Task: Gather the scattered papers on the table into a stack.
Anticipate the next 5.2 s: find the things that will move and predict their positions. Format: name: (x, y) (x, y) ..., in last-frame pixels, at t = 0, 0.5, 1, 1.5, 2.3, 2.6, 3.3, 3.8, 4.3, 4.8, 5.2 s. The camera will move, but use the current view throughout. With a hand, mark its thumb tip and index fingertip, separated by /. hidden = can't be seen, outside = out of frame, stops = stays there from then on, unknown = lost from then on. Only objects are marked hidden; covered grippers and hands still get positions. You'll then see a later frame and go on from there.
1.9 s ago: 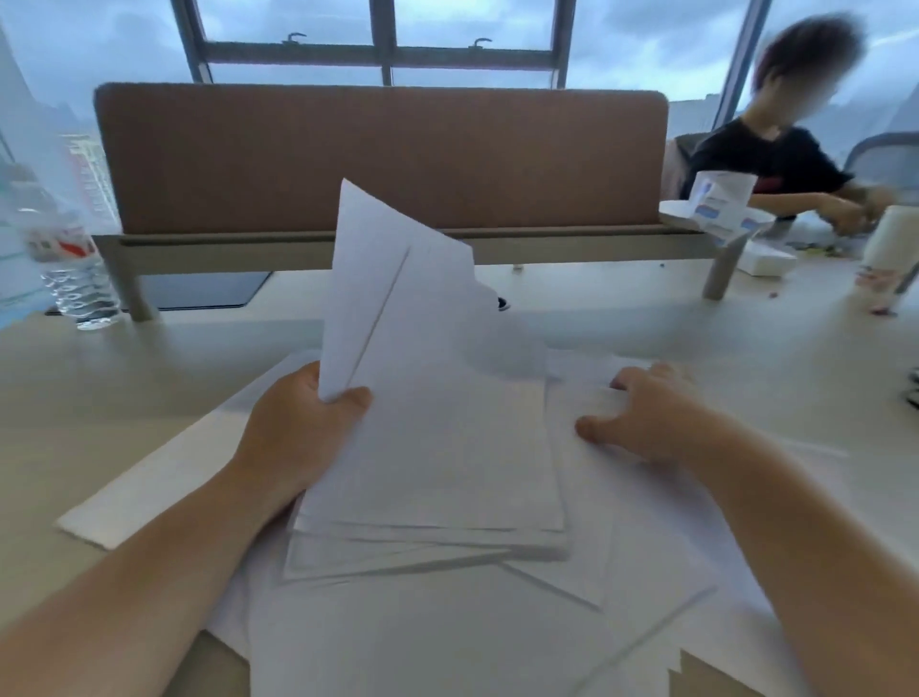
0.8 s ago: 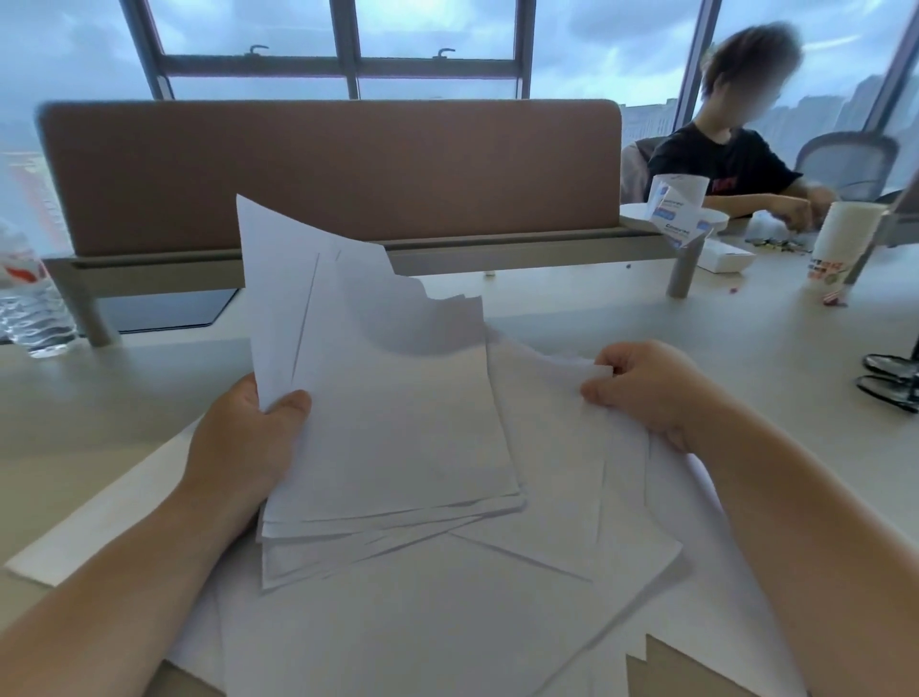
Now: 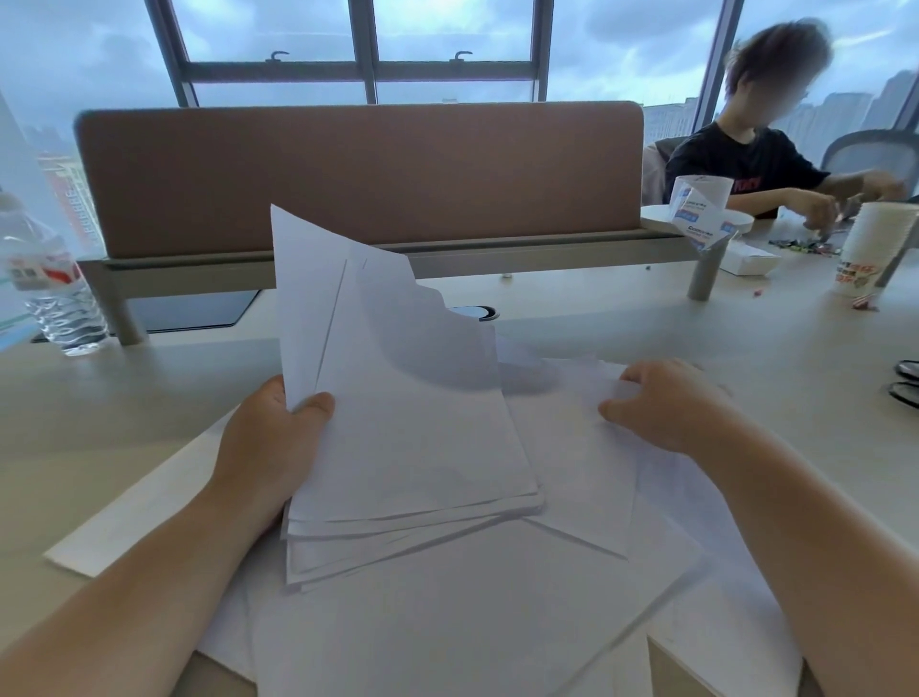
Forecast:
stack of white papers: (402, 417) (400, 415) (367, 425) (412, 429) (398, 412) (397, 412) (391, 409) (393, 447) (424, 449) (381, 408) (384, 406)
white paper sheet: (574, 453) (584, 342) (448, 394) (464, 449) hidden hidden hidden hidden hidden hidden hidden
few white paper sheets: hidden hidden hidden hidden (698, 554) (708, 550) (702, 247) (537, 381) (431, 441) hidden hidden
left hand: (320, 390)/(323, 392) (321, 391)/(324, 394) (332, 397)/(342, 395) (352, 397)/(352, 407) (312, 402)/(316, 389) (311, 402)/(314, 394) (313, 401)/(314, 388) (333, 404)/(343, 407) (368, 431)/(355, 409) (305, 403)/(304, 377) (303, 401)/(304, 382)
right hand: (606, 408)/(624, 406) (674, 320)/(669, 353) (459, 513)/(432, 459) (513, 419)/(520, 375) (579, 427)/(584, 408) (600, 415)/(615, 420) (772, 303)/(765, 312) (600, 362)/(588, 354) (530, 426)/(487, 392) (533, 456)/(569, 426) (524, 505)/(548, 470)

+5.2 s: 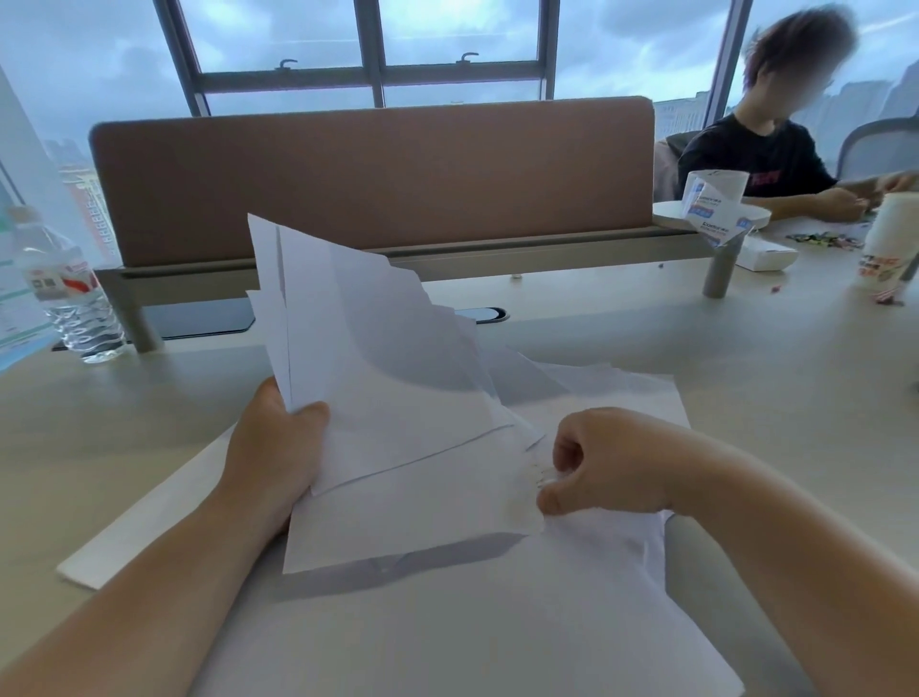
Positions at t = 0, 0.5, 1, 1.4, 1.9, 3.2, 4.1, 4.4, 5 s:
stack of white papers: (395, 410) (335, 373) (337, 377) (343, 376) (329, 364) (416, 427) (421, 421) (406, 419) (403, 421)
white paper sheet: (474, 618) (463, 609) (459, 595) (480, 600) (578, 437) (504, 302) (443, 428) hidden hidden
few white paper sheets: hidden hidden hidden hidden hidden hidden (567, 391) (567, 397) (585, 310)
left hand: (315, 405)/(315, 387) (279, 408)/(271, 391) (280, 409)/(276, 389) (284, 409)/(281, 388) (268, 409)/(261, 396) (341, 412)/(345, 395) (334, 417)/(337, 392) (325, 415)/(328, 391) (323, 411)/(324, 395)
right hand: (538, 510)/(562, 473) (506, 572)/(555, 467) (526, 490)/(529, 476) (552, 533)/(545, 527) (670, 364)/(664, 382) (558, 357)/(543, 331) (568, 395)/(586, 369) (584, 431)/(630, 401) (654, 344)/(643, 334)

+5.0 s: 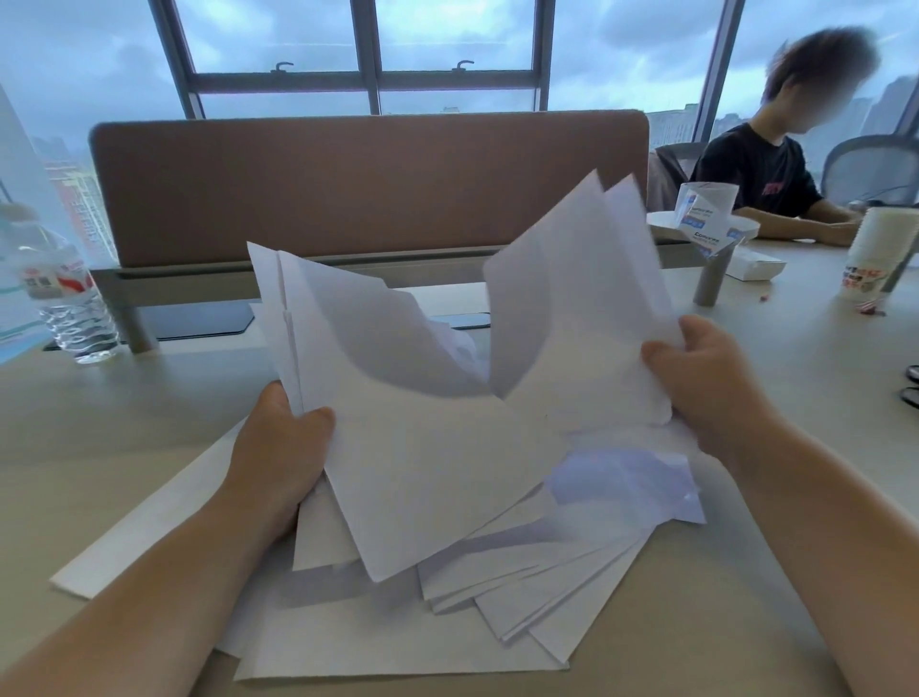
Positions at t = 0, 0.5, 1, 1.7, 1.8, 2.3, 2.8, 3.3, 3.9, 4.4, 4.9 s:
stack of white papers: (402, 424) (420, 438) (446, 462) (406, 417) (409, 418) (373, 391) (373, 391) (398, 411) (448, 455) (451, 466) (395, 399)
few white paper sheets: (582, 316) (563, 322) (460, 462) hidden hidden hidden hidden hidden hidden hidden hidden
bunch of white paper sheets: (546, 560) (546, 560) (546, 560) (510, 550) (520, 544) (479, 512) (564, 372) (664, 261) (469, 446) hidden hidden
left hand: (323, 413)/(324, 397) (334, 411)/(339, 398) (362, 431)/(353, 414) (319, 414)/(314, 401) (323, 413)/(320, 401) (286, 418)/(287, 404) (290, 410)/(285, 395) (307, 408)/(304, 395) (349, 392)/(341, 397) (372, 436)/(369, 417) (334, 407)/(322, 386)
right hand: (649, 350)/(638, 340) (612, 338)/(602, 348) (543, 409)/(562, 436) (524, 489)/(558, 441) (518, 481)/(543, 435) (551, 476)/(537, 417) (617, 392)/(623, 396) (710, 326)/(709, 327) (545, 406)/(558, 420) (543, 425)/(560, 440) (558, 424)/(616, 402)

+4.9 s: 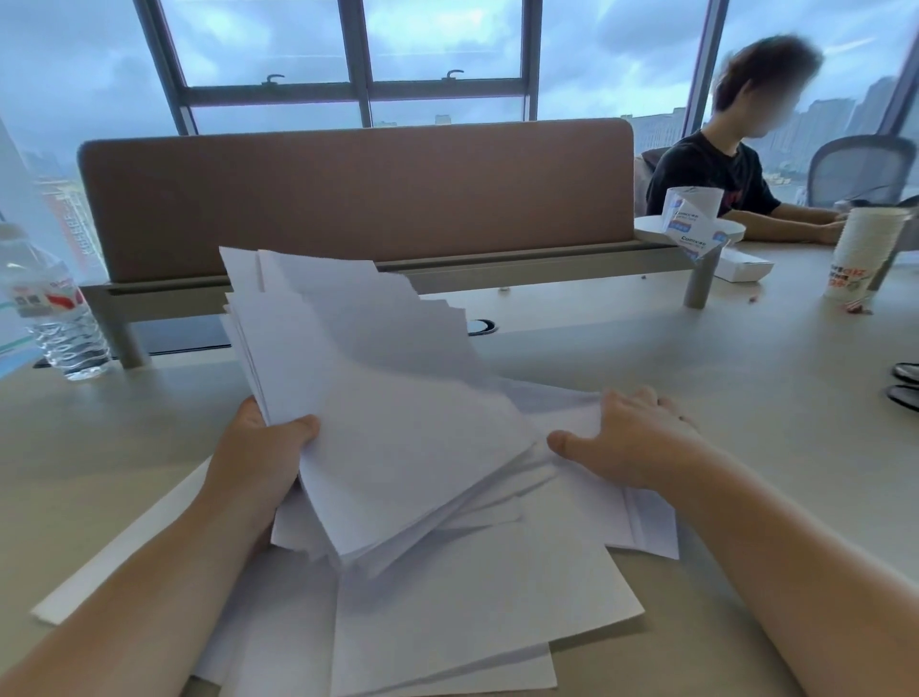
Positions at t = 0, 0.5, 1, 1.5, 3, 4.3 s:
stack of white papers: (388, 410) (396, 419) (397, 425) (399, 427) (391, 432) (442, 470)
few white paper sheets: (610, 481) (604, 484) (598, 485) (595, 478) (483, 438) (457, 477)
left hand: (326, 419)/(314, 398) (314, 423)/(308, 401) (318, 423)/(313, 403) (314, 423)/(311, 404) (327, 416)/(323, 402) (358, 428)/(360, 417)
right hand: (551, 431)/(608, 408) (549, 439)/(599, 406) (567, 424)/(600, 380) (570, 420)/(574, 414) (465, 548)/(427, 479) (516, 456)/(528, 406)

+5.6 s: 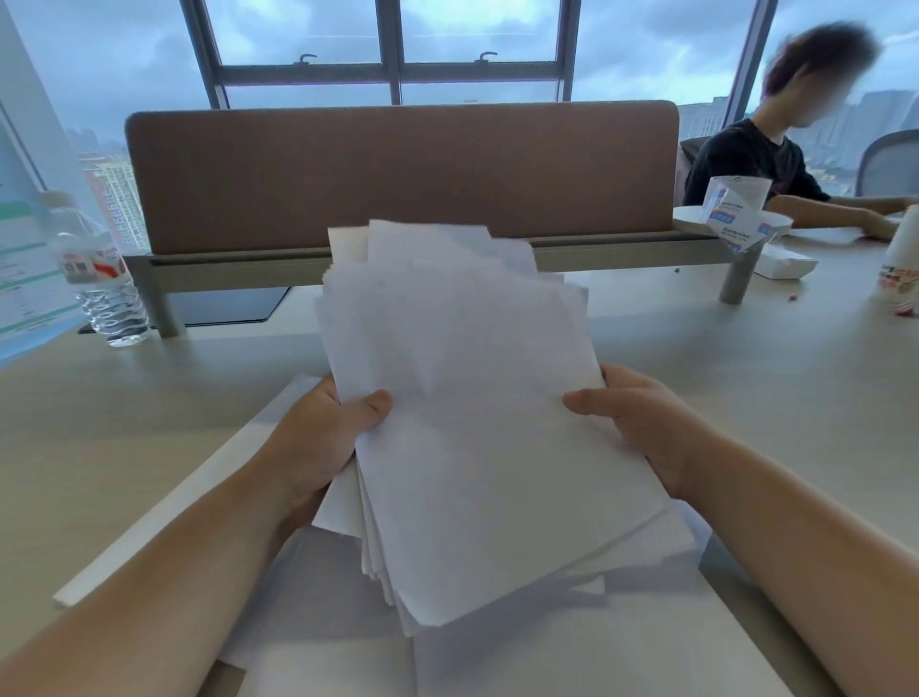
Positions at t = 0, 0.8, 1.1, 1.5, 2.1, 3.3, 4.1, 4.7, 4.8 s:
stack of white papers: (481, 424) (559, 440) (554, 451) (550, 446) (564, 411) (563, 427) (559, 438) (576, 419) (577, 406)
white paper sheet: (589, 639) (589, 639) (589, 639) (593, 631) (565, 616) (438, 585) (373, 515) (370, 454) (376, 463)
loose white paper sheets: (316, 604) (341, 564) (344, 573) (358, 567) (336, 570) (331, 655) stops
left hand: (385, 396)/(398, 383) (395, 450)/(353, 418) (400, 451)/(359, 406) (401, 443)/(404, 451) (425, 436)/(399, 434) (361, 422)/(338, 419) (345, 410)/(328, 418) (325, 386)/(315, 387) (324, 421)/(322, 403)
right hand: (561, 410)/(549, 387) (618, 396)/(613, 379) (627, 419)/(621, 404) (622, 410)/(622, 397) (640, 390)/(635, 374) (634, 396)/(615, 378) (655, 413)/(628, 408) (664, 404)/(639, 389) (664, 398)/(641, 378)

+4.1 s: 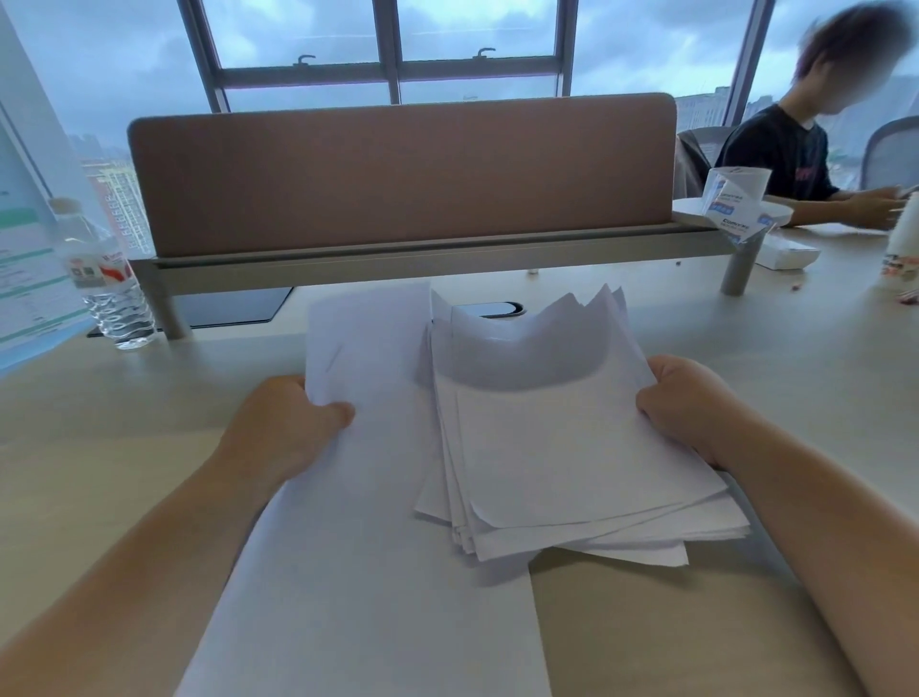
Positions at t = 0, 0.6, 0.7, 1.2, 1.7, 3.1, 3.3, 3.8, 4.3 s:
stack of white papers: (560, 431) (577, 412) (577, 399) (548, 433) (536, 413) (549, 352) (559, 350) (540, 405) (541, 400)
white paper sheet: (373, 503) (367, 446) (375, 454) (361, 448) (371, 479) hidden hidden hidden hidden
loose white paper sheets: (334, 632) (334, 632) (334, 632) (334, 632) (334, 632) (375, 548) (398, 530) (373, 522) (356, 527)
left hand: (348, 406)/(331, 415) (328, 383)/(319, 384) (328, 418)/(326, 400) (337, 425)/(333, 407) (347, 402)/(349, 396) (377, 447)/(296, 417) (382, 469)/(323, 439) (332, 411)/(310, 394) (349, 431)/(340, 419)
right hand: (655, 405)/(628, 400) (664, 396)/(639, 381) (664, 389)/(640, 370) (615, 411)/(604, 396) (610, 403)/(595, 363) (620, 376)/(611, 359) (629, 374)/(625, 353) (614, 398)/(597, 379) (615, 390)/(595, 372)

